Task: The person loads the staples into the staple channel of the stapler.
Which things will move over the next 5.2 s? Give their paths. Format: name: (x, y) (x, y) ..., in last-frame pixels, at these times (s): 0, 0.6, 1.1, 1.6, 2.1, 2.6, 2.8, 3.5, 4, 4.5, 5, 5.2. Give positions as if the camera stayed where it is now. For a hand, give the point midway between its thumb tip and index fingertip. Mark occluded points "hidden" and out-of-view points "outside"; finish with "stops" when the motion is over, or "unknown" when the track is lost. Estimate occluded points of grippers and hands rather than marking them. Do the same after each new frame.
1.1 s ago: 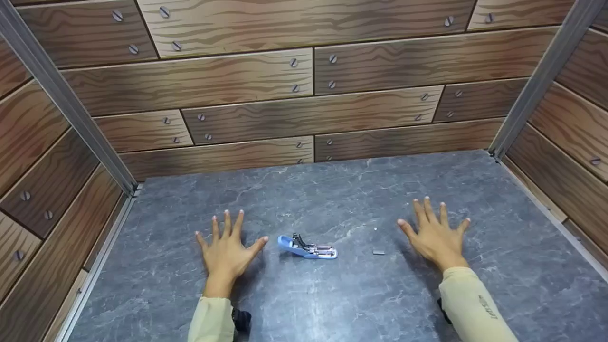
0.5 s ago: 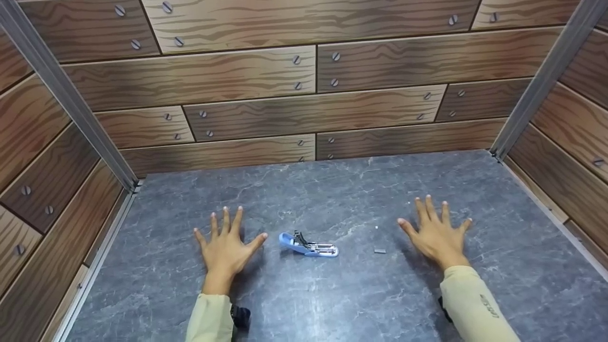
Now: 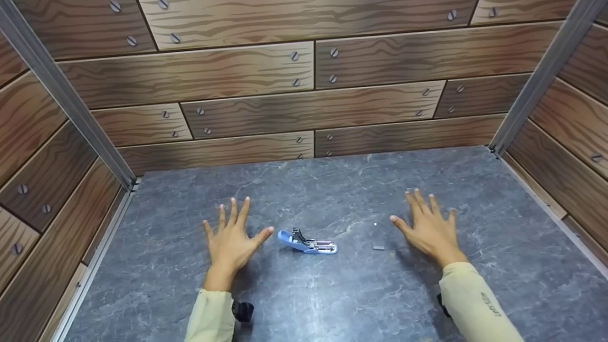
short strip of metal staples: (378, 248) (378, 248) (378, 248) (378, 248) (378, 248) (377, 247) (377, 247) (353, 233) (336, 235) (330, 240) stops
left hand: (270, 217) (280, 218) (284, 225) (291, 237) stops
right hand: (405, 209) (393, 221) (382, 238) (382, 248) (386, 251) (387, 251) (387, 251) (363, 238) (348, 239) (341, 243) stops

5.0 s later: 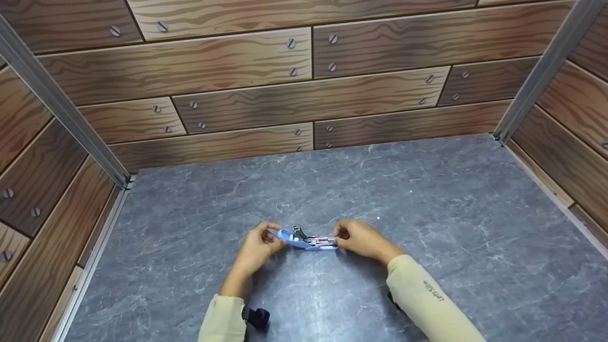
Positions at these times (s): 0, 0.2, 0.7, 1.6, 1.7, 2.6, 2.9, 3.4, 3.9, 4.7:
small blue stapler: (309, 241) (309, 241) (308, 241) (308, 242) (308, 242) (308, 242) (311, 240) (322, 240) (325, 240) (328, 239)
left hand: (292, 239) (292, 239) (292, 239) (292, 239) (292, 239) (294, 240) (298, 237) (325, 235) (337, 236) (341, 238)

